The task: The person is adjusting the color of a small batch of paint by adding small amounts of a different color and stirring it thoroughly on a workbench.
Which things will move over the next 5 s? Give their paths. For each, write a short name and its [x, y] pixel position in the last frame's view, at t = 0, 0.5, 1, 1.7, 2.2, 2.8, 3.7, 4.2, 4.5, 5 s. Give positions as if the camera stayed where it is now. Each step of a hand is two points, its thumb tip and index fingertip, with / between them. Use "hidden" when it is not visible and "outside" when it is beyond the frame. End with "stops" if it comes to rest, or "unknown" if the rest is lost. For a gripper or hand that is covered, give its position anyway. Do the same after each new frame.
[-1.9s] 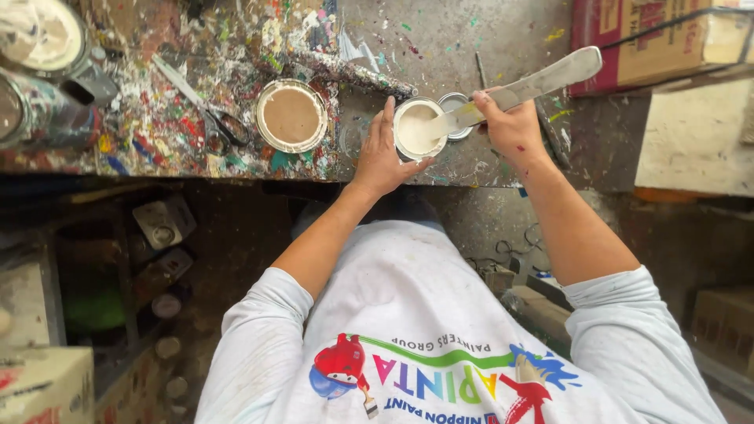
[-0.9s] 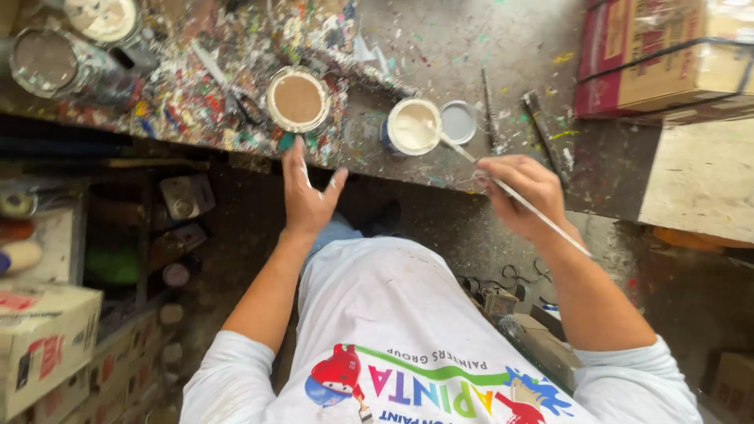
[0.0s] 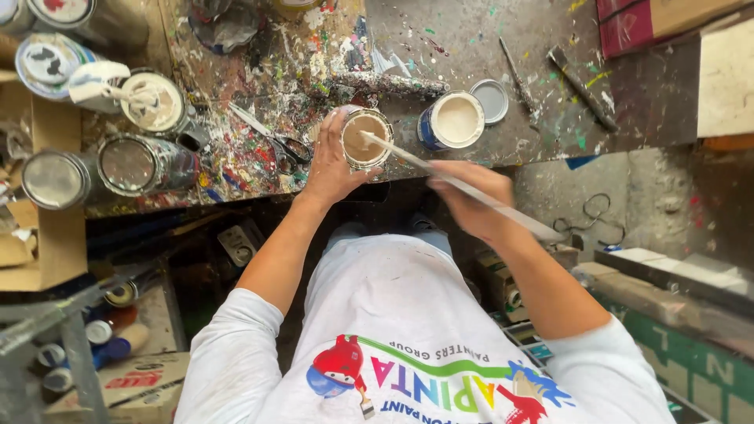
long metal paint spatula: [448, 180] [412, 176] [412, 175] [425, 195] [546, 153] [604, 184] [550, 134] [572, 146] [523, 185] [555, 182]
blue-and-white labelled can of tan paint: [362, 135] [369, 137] [371, 137] [364, 125] [435, 49] [470, 40] [447, 69] [425, 73] stops
left hand: [384, 171]/[345, 107] [385, 174]/[363, 111] [385, 175]/[367, 109] [329, 108]/[365, 103] [424, 62]/[441, 29] [456, 52]/[472, 3] [436, 67]/[448, 39] [410, 71]/[420, 48] [405, 73]/[415, 51] [405, 72]/[413, 51]
right hand: [435, 179]/[430, 166] [398, 169]/[391, 160] [399, 161]/[389, 155] [414, 199]/[402, 184] [533, 145]/[534, 126] [586, 155]/[599, 137] [569, 134]/[556, 123] [578, 149]/[570, 133] [528, 197]/[517, 188] [561, 193]/[549, 184]

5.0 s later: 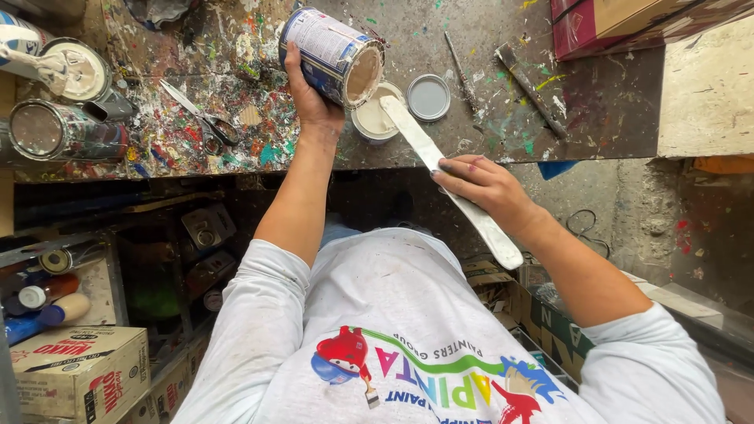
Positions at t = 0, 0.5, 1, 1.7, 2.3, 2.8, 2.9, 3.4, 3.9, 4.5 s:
long metal paint spatula: [444, 175] [430, 149] [413, 128] [461, 130] [504, 137] [452, 128] [440, 131] [455, 126] [439, 109] [429, 178]
blue-and-white labelled can of tan paint: [331, 58] [342, 55] [352, 41] [355, 37] [355, 29] [362, 31] [364, 23] [365, 21] [357, 41] [304, 54]
left hand: [291, 49]/[316, 31] [299, 39]/[326, 24] [304, 19]/[358, 11] [325, 2]/outside [308, 10]/outside [313, 3]/outside outside outside [310, 25]/outside [254, 49]/[290, 20]
right hand: [451, 188]/[436, 177] [429, 155]/[426, 138] [398, 114]/[395, 89] [441, 118]/[429, 101] [493, 104]/[480, 90] [435, 101]/[433, 78] [419, 112]/[412, 91] [434, 111]/[442, 74] [449, 107]/[443, 107] [435, 186]/[419, 176]

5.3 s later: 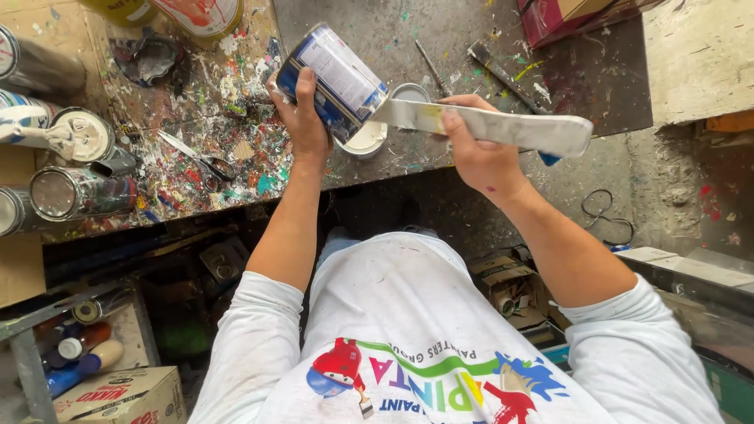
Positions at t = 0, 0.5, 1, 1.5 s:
long metal paint spatula: [465, 122] [472, 134] [451, 178] [422, 135]
blue-and-white labelled can of tan paint: [332, 82] [304, 71] [298, 78] [325, 84]
left hand: [307, 76]/[286, 64] [264, 64]/[284, 44] [264, 71]/[274, 56] [285, 78]/[301, 54]
right hand: [446, 113]/[440, 109] [489, 132]/[481, 128] [450, 186]/[441, 172] [413, 126]/[408, 124]

